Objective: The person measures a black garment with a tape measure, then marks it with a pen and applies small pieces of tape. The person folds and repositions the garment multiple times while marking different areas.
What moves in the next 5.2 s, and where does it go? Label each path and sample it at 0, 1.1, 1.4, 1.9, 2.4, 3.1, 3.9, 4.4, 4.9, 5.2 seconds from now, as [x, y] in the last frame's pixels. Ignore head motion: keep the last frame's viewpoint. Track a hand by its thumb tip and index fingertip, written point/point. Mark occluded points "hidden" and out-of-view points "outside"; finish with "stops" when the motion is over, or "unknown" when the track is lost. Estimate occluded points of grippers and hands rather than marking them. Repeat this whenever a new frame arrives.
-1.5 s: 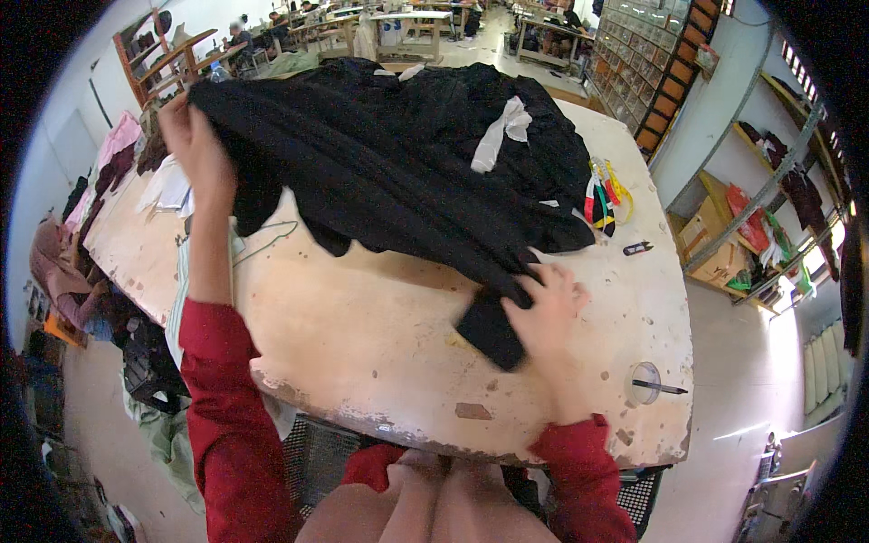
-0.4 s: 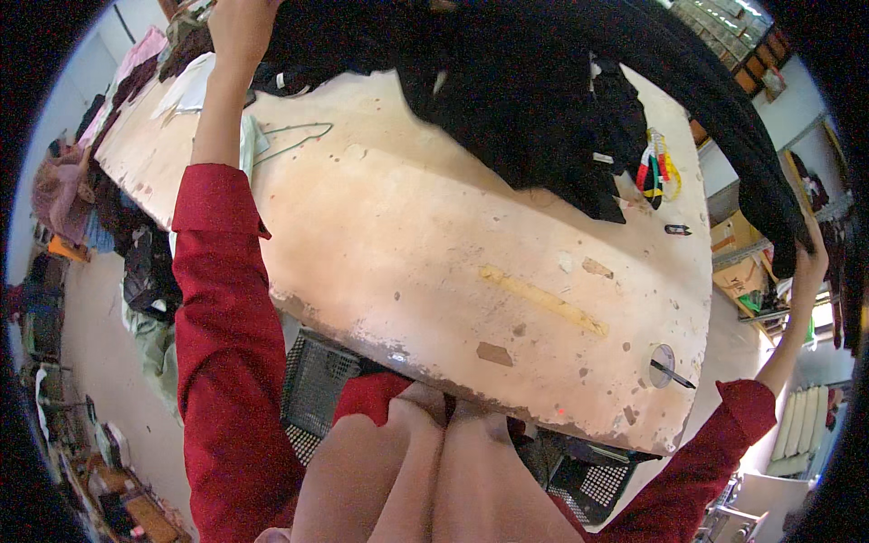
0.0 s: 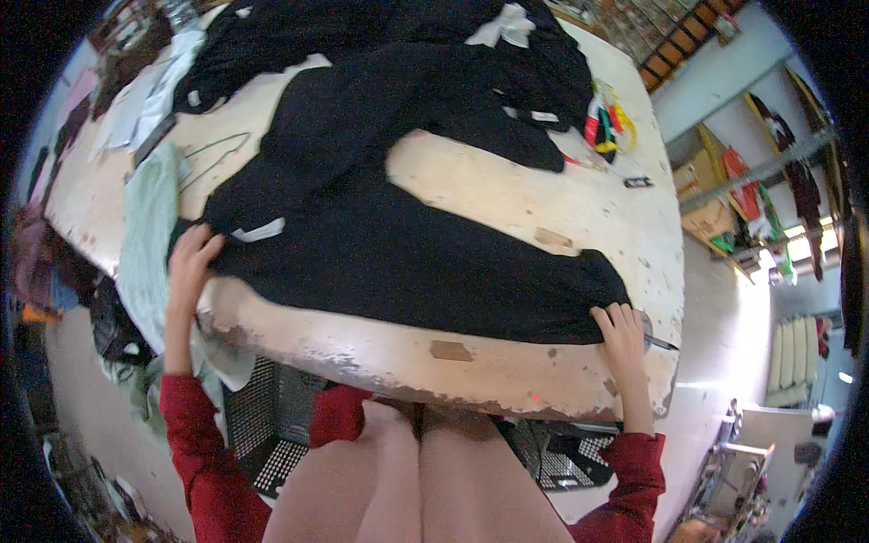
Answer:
black long-sleeved garment: [339, 204] [347, 159] [338, 151] [327, 158] [330, 162] [357, 163] [350, 233] [340, 240] [326, 207] [316, 238]
black pen: [661, 343] [655, 276] [650, 259] [652, 261] [641, 244] [634, 243] stops
roll of masking tape: [645, 330] [639, 274] [638, 260] [624, 223] stops
small white label: [258, 231] [258, 231] [258, 231] [258, 231] [258, 231] [258, 231] [258, 231] [258, 231] [278, 286] [289, 209]
left hand: [208, 253]/[216, 237] [370, 199]/[375, 187] [373, 202]/[376, 192] [370, 201]/[371, 192] [373, 202]/[374, 192] [361, 204]/[364, 198] [440, 359]/[446, 301] [254, 290]/[248, 282] [263, 302]/[235, 277] [247, 289]/[192, 275]
right hand: [599, 331]/[594, 310] [634, 259]/[649, 241] [646, 256]/[648, 243] [666, 276]/[670, 271] [654, 251]/[661, 253] [699, 345]/[687, 350] [612, 345]/[621, 324] [451, 350]/[443, 334] [282, 282]/[269, 281] [299, 209]/[298, 209]

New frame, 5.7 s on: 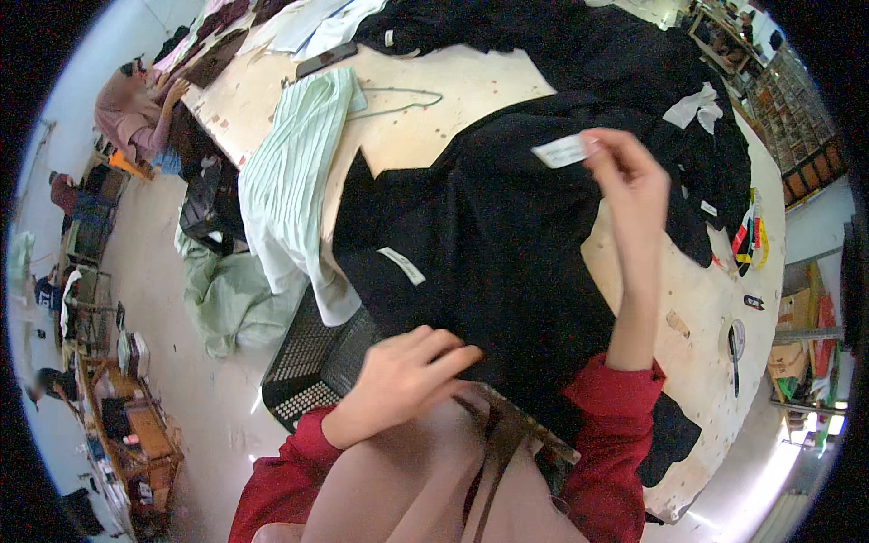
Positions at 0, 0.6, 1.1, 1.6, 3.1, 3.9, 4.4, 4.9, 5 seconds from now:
black long-sleeved garment: [509, 244] [512, 240] [509, 229] [516, 229] [475, 255] [530, 264] [525, 249] stops
small white label: [559, 151] [416, 259] [407, 272] [400, 274] [383, 286] [396, 283] stops
left hand: [453, 376]/[464, 349] [392, 301]/[388, 275] [385, 274]/[390, 265] [386, 281]/[388, 271] [358, 280]/[358, 270] [391, 293]/[406, 273] [542, 337]/[526, 334] [527, 346]/[526, 315] [526, 345]/[526, 314]
right hand: [582, 146]/[575, 141] [430, 251]/[426, 246] [410, 269]/[413, 259] [408, 270]/[410, 263] [475, 208]/[465, 199] [571, 422]/[581, 409] [551, 388]/[556, 379] [568, 390]/[578, 376] [571, 394]/[580, 379]

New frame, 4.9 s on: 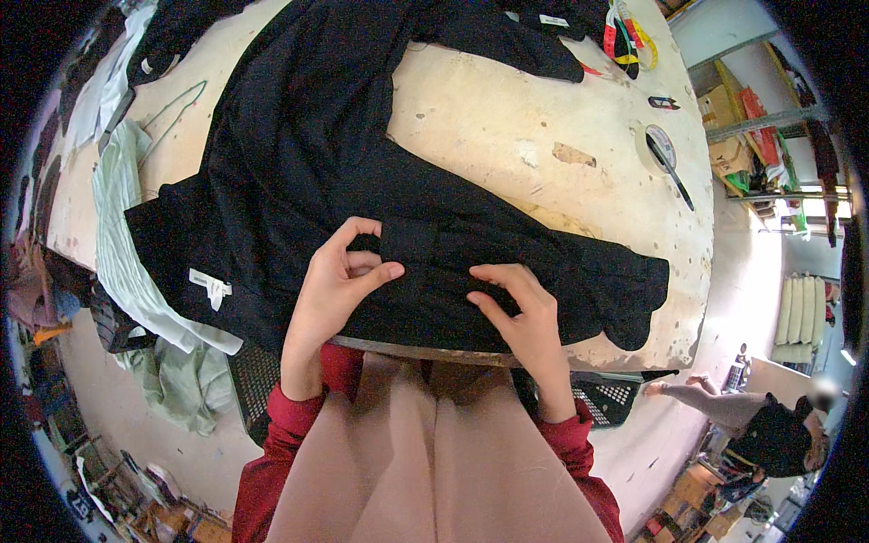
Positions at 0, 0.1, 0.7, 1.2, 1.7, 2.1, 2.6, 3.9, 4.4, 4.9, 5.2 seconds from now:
black long-sleeved garment: [326, 170] [327, 165] [332, 148] [312, 131] [329, 135] [343, 128] [348, 123] [310, 153] stops
black pen: [671, 171] [671, 171] [671, 171] [671, 171] [671, 171] [671, 171] [671, 171] [684, 197] [616, 185] [550, 209] [512, 289]
roll of masking tape: [659, 149] [659, 149] [659, 149] [659, 149] [659, 149] [659, 149] [659, 149] [647, 182] [561, 163] [478, 223] [448, 238]
left hand: [399, 269]/[382, 236] [398, 268]/[381, 235] [284, 222]/[273, 192] [390, 169]/[390, 161] [558, 249]/[588, 251] [593, 287]/[615, 296] [605, 294]/[615, 296] [628, 179]/[638, 157] [586, 222]/[578, 190] [462, 270]/[476, 231] [428, 287]/[439, 241]
right hand: [476, 292]/[477, 271] [482, 294]/[483, 273] [671, 289]/[667, 275] [686, 295]/[678, 302] [638, 274]/[637, 286] [621, 373]/[627, 346] [629, 337]/[632, 332] [660, 194]/[655, 177] [601, 189]/[601, 160] [515, 206]/[524, 201] [495, 271]/[503, 247]

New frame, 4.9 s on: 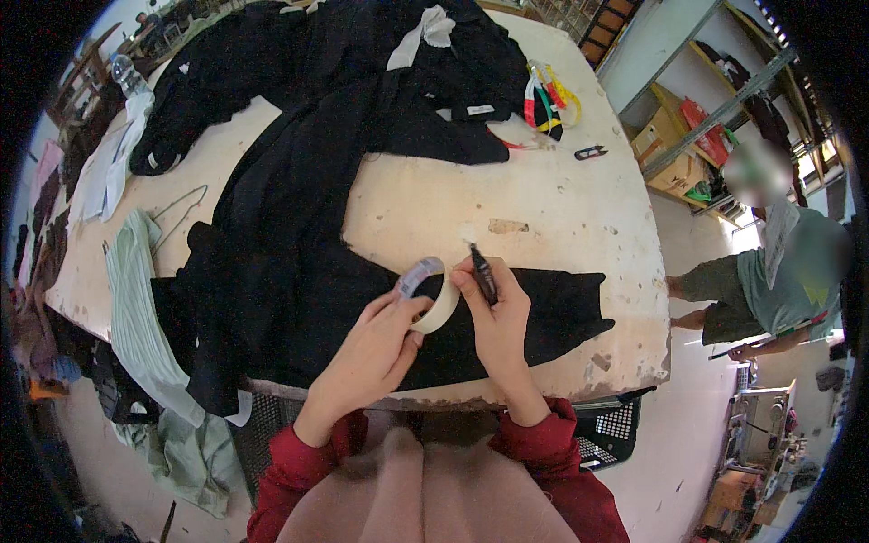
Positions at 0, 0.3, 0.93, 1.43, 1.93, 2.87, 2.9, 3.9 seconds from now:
black pen: [483, 274] [457, 340] [485, 336] [625, 244] [673, 294] [464, 308] [466, 302] [552, 302]
roll of masking tape: [426, 295] [406, 309] [341, 337] [378, 344] [455, 206] [448, 213] stops
strip of masking tape: hidden hidden [410, 351] [577, 256] [637, 299] [448, 346] [444, 344] [452, 334]
left hand: [419, 332]/[425, 301] [397, 350]/[400, 313] [380, 357]/[378, 352] [406, 397]/[422, 381] [460, 270]/[475, 244] [420, 389]/[434, 362] [419, 390]/[433, 363] [422, 381]/[433, 358]
right hand: [453, 277]/[461, 272] [446, 330]/[445, 309] [436, 350]/[439, 326] [595, 244]/[586, 247] [643, 283]/[652, 277] [448, 337]/[467, 301] [450, 331]/[472, 293] [611, 248]/[580, 286]

